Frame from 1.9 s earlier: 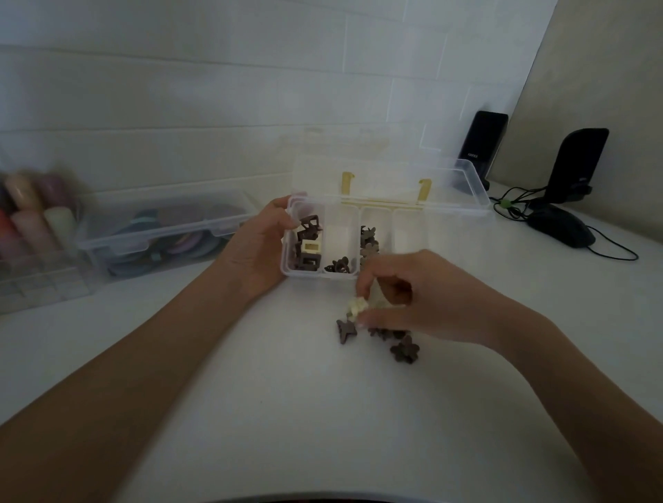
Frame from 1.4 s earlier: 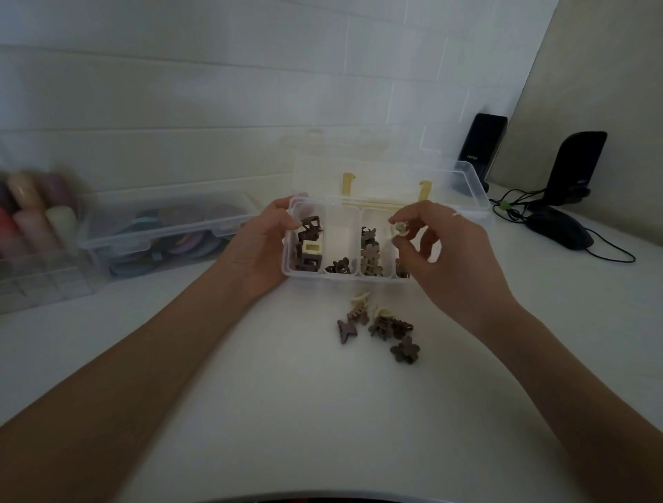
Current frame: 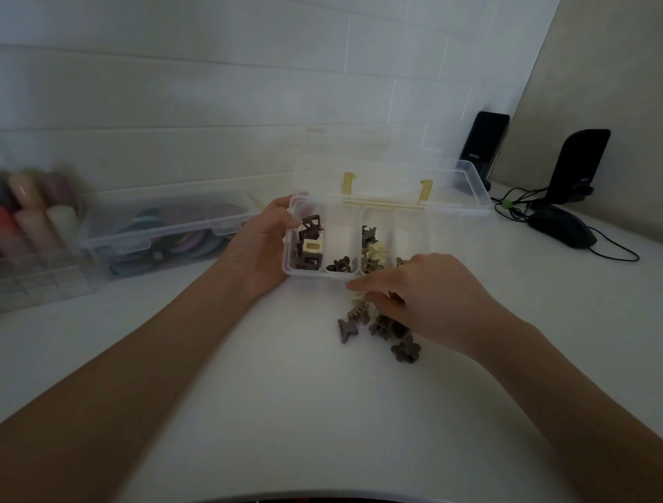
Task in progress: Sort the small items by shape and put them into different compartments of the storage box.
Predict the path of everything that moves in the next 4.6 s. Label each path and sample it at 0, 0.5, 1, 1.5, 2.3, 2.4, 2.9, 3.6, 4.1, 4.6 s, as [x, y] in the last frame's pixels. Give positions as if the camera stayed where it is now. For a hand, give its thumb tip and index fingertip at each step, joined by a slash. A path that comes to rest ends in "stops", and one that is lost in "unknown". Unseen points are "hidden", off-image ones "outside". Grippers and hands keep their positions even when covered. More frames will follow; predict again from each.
clear compartment box with yellow handle: [379, 231] [379, 231] [372, 230] [365, 226] [364, 226] [364, 226] [376, 230] [364, 225] stops
cream flower hair clip: [376, 251] [376, 252] [365, 252] [351, 251] [351, 250] [351, 251] [364, 255] [351, 249] stops
small cream hair clip: [360, 300] [363, 303] [380, 239] [387, 238] [399, 238] [398, 238] [420, 211] hidden hidden hidden
left hand: [299, 229]/[310, 200] [296, 229]/[309, 200] [290, 229]/[298, 197] [273, 222]/[285, 192] [274, 221]/[284, 194] [273, 221]/[284, 194] [285, 228]/[297, 197] [276, 225]/[283, 193] [273, 220]/[284, 195] [273, 219]/[287, 194]
right hand: [368, 297]/[348, 286] [359, 286]/[349, 284] [385, 239]/[387, 243] [380, 254]/[389, 236] [405, 247]/[392, 226] [400, 245]/[392, 225] [413, 217]/[422, 214] [440, 216]/[451, 218] [395, 251]/[402, 255] [362, 331]/[362, 313]

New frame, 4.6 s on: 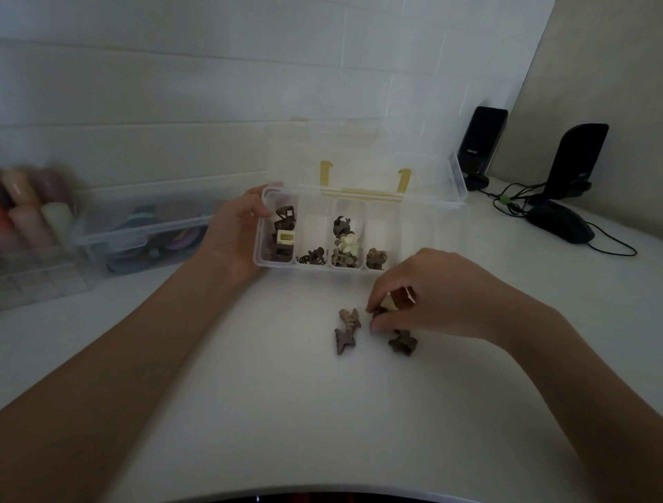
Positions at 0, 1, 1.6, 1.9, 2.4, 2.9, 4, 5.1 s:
clear compartment box with yellow handle: [363, 221] [367, 222] [383, 229] [383, 230] [385, 229] [384, 229] [365, 222] [361, 223]
cream flower hair clip: [348, 244] [355, 246] [379, 253] [377, 254] [380, 253] [378, 251] [351, 247] [347, 251]
dark brown flower hair clip: [378, 317] [390, 222] [391, 222] [379, 233] [384, 237] [383, 236] [357, 230] [354, 231]
tan butterfly hair clip: [349, 318] [349, 318] [349, 318] [349, 318] [349, 318] [355, 319] [428, 214] [438, 217]
left hand: [270, 216]/[284, 190] [277, 218]/[288, 193] [298, 229]/[310, 202] [297, 230]/[310, 202] [297, 229]/[308, 202] [297, 227]/[310, 201] [274, 226]/[284, 192] [268, 230]/[281, 192]
right hand: [359, 327]/[360, 309] [388, 239]/[397, 232] [383, 226]/[387, 217] [381, 234]/[373, 217] [365, 303]/[333, 304] [349, 320]/[331, 304] [437, 208]/[436, 211] [440, 185]/[426, 207]

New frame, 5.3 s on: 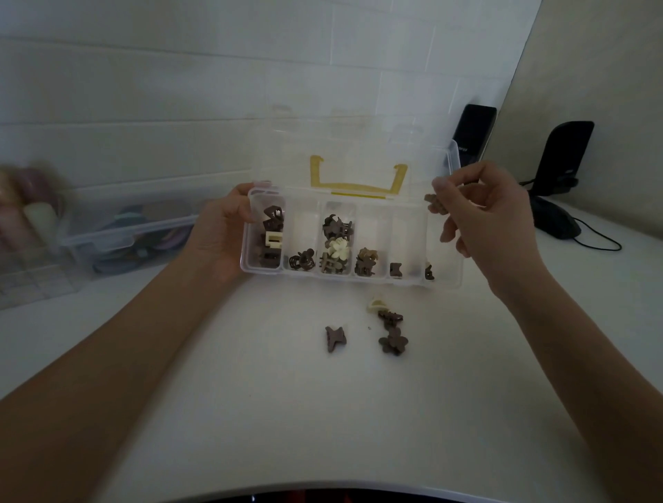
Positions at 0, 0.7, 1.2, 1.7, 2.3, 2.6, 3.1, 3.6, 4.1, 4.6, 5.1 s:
tan butterfly hair clip: [436, 203] [420, 213] [415, 205] [406, 234] [396, 264] stops
dark brown butterfly hair clip: [391, 318] [391, 318] [391, 318] [391, 318] [388, 317] [385, 315] [416, 222] [410, 233] [404, 244] [399, 253] [399, 253]
mauve butterfly hair clip: [336, 338] [336, 338] [336, 338] [336, 338] [336, 338] [336, 338] [336, 338] [336, 338] [342, 284] [414, 200] [402, 218]
left hand: [257, 227]/[270, 190] [261, 228]/[272, 187] [261, 225]/[273, 187] [259, 217]/[273, 189] [260, 215]/[274, 187] [263, 210]/[274, 188] [262, 215]/[274, 189] stops
right hand: [437, 177]/[445, 187] [420, 192]/[425, 203] [413, 199]/[421, 201] [372, 264]/[380, 262] [387, 307]/[369, 308] [381, 318]/[374, 314] [405, 226]/[438, 235] [360, 276]/[361, 273] [340, 286]/[331, 283] [416, 195]/[409, 190] [400, 222]/[398, 214]

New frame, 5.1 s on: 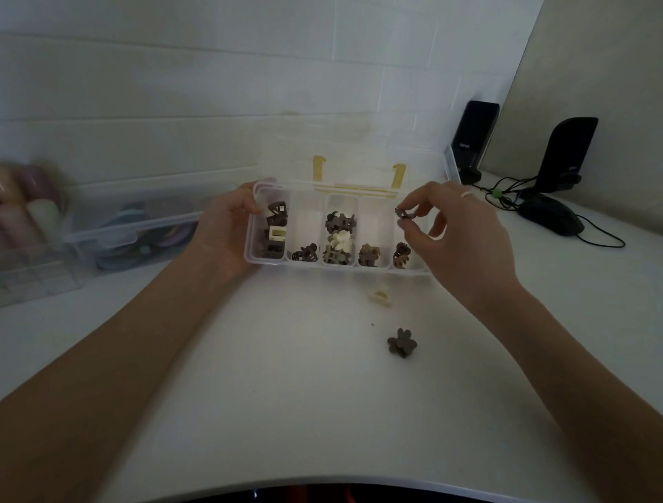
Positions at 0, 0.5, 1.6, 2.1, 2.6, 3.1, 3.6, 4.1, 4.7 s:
clear compartment box with yellow handle: [355, 216] [354, 216] [379, 227] [387, 230] [371, 215] [365, 213] [354, 214] [353, 214] [358, 217]
cream flower hair clip: [342, 242] [341, 242] [372, 252] [380, 255] [368, 242] [360, 240] [340, 240] [339, 240] [344, 243]
dark brown flower hair clip: [347, 223] [346, 223] [378, 235] hidden hidden hidden hidden hidden hidden
mauve butterfly hair clip: [405, 215] hidden hidden hidden hidden hidden [400, 249] [400, 249] [407, 250]
large brown flower hair clip: [402, 343] [402, 343] [397, 212] [377, 220] [365, 211] [358, 209] [337, 209] stops
cream claw hair clip: [380, 298] [380, 298] [380, 298] [380, 298] [382, 284] [384, 271] [440, 190] [433, 207] [384, 238]
left hand: [262, 213]/[277, 185] [261, 212]/[277, 185] [291, 222]/[305, 199] [299, 229]/[310, 202] [291, 220]/[300, 198] [283, 220]/[293, 196] [262, 215]/[279, 189] [264, 214]/[280, 188] [268, 216]/[280, 188]
right hand: [403, 218]/[401, 211] [376, 242]/[383, 242] [385, 215]/[398, 216] [387, 225]/[369, 213] [377, 278]/[366, 284] [362, 279]/[374, 278] [439, 190]/[440, 182] [429, 212]/[431, 202] [383, 247]/[383, 234]

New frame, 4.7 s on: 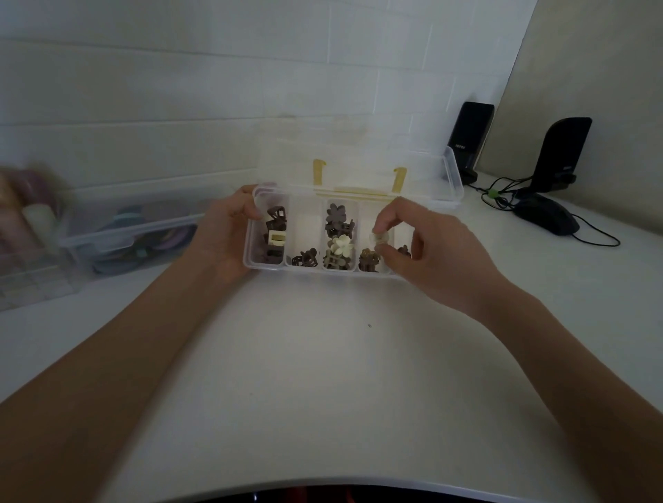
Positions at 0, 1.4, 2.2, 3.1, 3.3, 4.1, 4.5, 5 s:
tan flower hair clip: hidden hidden [373, 252] [362, 253] [364, 253] [368, 252] [369, 250] [385, 219]
left hand: [265, 219]/[276, 191] [267, 221]/[281, 193] [267, 221]/[281, 193] [256, 223]/[268, 189] [256, 234]/[270, 192] [265, 222]/[279, 190] [268, 221]/[277, 190] [274, 218]/[278, 191]
right hand: [380, 248]/[379, 235] [410, 242]/[375, 254] [417, 227]/[402, 231] [375, 246]/[363, 236] [381, 259]/[351, 232] [430, 210]/[397, 226] [363, 240]/[360, 233] [391, 209]/[388, 212]

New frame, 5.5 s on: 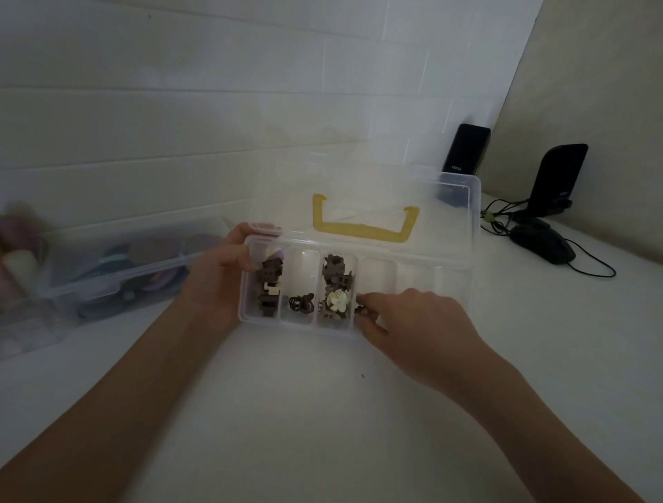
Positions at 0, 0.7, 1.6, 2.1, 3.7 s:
cream flower hair clip: [338, 300] [343, 290] [344, 291] [343, 291] [351, 288]
large brown flower hair clip: [334, 267] [338, 258] [338, 259] [338, 259] [344, 258]
tan flower hair clip: [384, 276] [390, 287] [392, 275] [386, 273] [382, 305]
small brown flower hair clip: [364, 309] [379, 281] [376, 272] [371, 269] [378, 294]
left hand: [257, 284]/[272, 236] [265, 269]/[276, 235] [264, 273]/[276, 235] [265, 272]/[277, 234] [271, 272]/[282, 241]
right hand: [357, 298]/[356, 293] [375, 297]/[377, 279] [386, 268]/[373, 267] [378, 266]/[369, 264] [411, 238]/[397, 258]

